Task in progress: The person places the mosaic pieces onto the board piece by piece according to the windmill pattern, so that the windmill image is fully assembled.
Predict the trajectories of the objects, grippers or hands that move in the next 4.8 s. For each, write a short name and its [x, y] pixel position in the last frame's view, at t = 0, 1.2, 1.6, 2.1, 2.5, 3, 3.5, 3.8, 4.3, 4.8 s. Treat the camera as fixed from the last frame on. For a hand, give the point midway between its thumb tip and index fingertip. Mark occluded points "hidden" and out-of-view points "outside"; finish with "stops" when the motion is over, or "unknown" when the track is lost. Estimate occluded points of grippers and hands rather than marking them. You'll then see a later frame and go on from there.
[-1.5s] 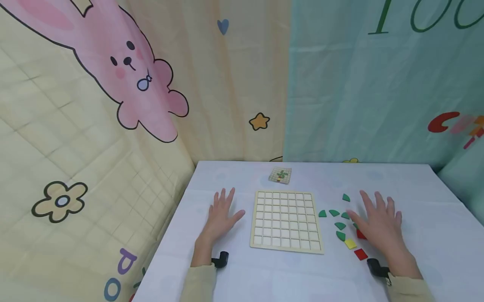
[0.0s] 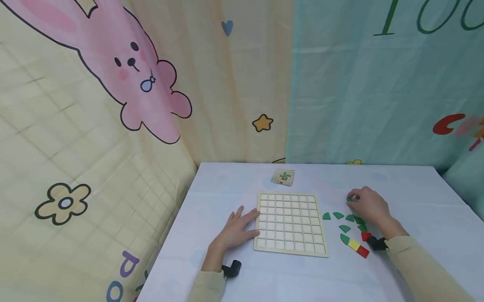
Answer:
green quarter-circle mosaic piece: [349, 199] [342, 202] [338, 201] [329, 201] [318, 201] [310, 201] [302, 200] [295, 200] [289, 203] [289, 205]
right hand: [348, 203] [341, 203] [338, 203] [329, 200] [319, 199] [310, 200] [302, 198] [295, 199] [288, 203] [287, 203]

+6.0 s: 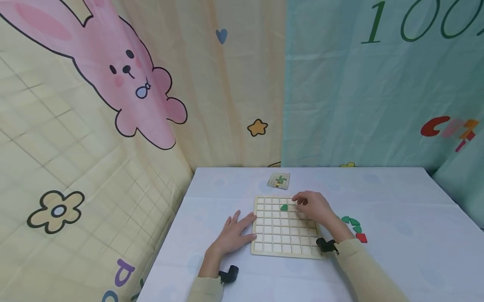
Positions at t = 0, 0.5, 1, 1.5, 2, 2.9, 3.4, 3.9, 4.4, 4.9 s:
green quarter-circle mosaic piece: [322, 219] [322, 219] [322, 219] [322, 218] [322, 218] [322, 217] [318, 215] [311, 213] [301, 212] [292, 212]
right hand: [293, 204] [310, 207] [321, 214] [321, 219] [322, 221] [321, 215] [317, 212] [310, 212] [299, 211] [290, 211]

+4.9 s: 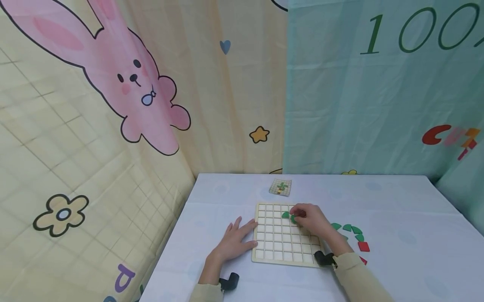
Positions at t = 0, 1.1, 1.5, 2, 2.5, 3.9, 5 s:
right hand: [291, 217] [283, 220] [283, 222] [288, 221] [302, 221] [335, 229] [332, 227]

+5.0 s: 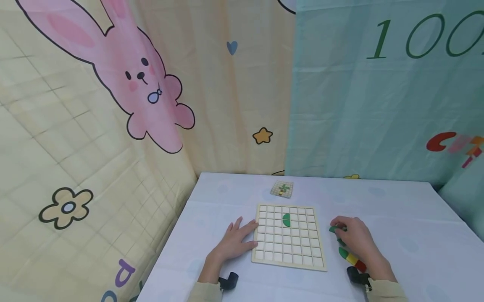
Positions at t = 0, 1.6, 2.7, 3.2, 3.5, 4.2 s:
green quarter-circle mosaic piece: [333, 229] [315, 221] [299, 222] [294, 223] stops
right hand: [333, 230] [315, 220] [299, 220] [295, 223] [294, 224] [299, 221]

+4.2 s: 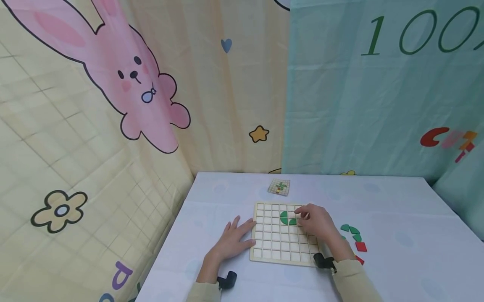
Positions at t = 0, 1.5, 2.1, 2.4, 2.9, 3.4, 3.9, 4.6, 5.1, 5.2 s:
green quarter-circle mosaic piece: [345, 227] [345, 227] [345, 227] [345, 227] [345, 226] [344, 226] [338, 226] [324, 219] [313, 216] [311, 217]
right hand: [296, 218] [339, 224] [346, 230] [347, 230] [347, 230] [346, 228] [340, 227] [324, 219] [313, 216] [311, 216]

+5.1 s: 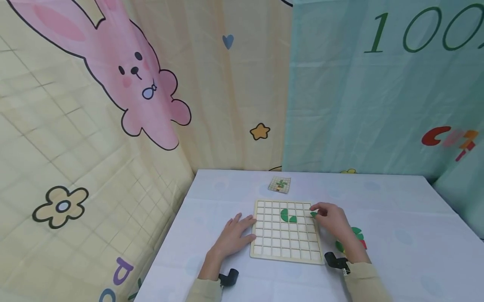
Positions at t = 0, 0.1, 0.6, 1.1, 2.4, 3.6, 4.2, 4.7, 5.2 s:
green quarter-circle mosaic piece: [314, 214] [311, 215] [304, 217] [299, 219] stops
right hand: [313, 214] [311, 214] [304, 216] [301, 218] [308, 215] [332, 219] [350, 224] [355, 231] [355, 231]

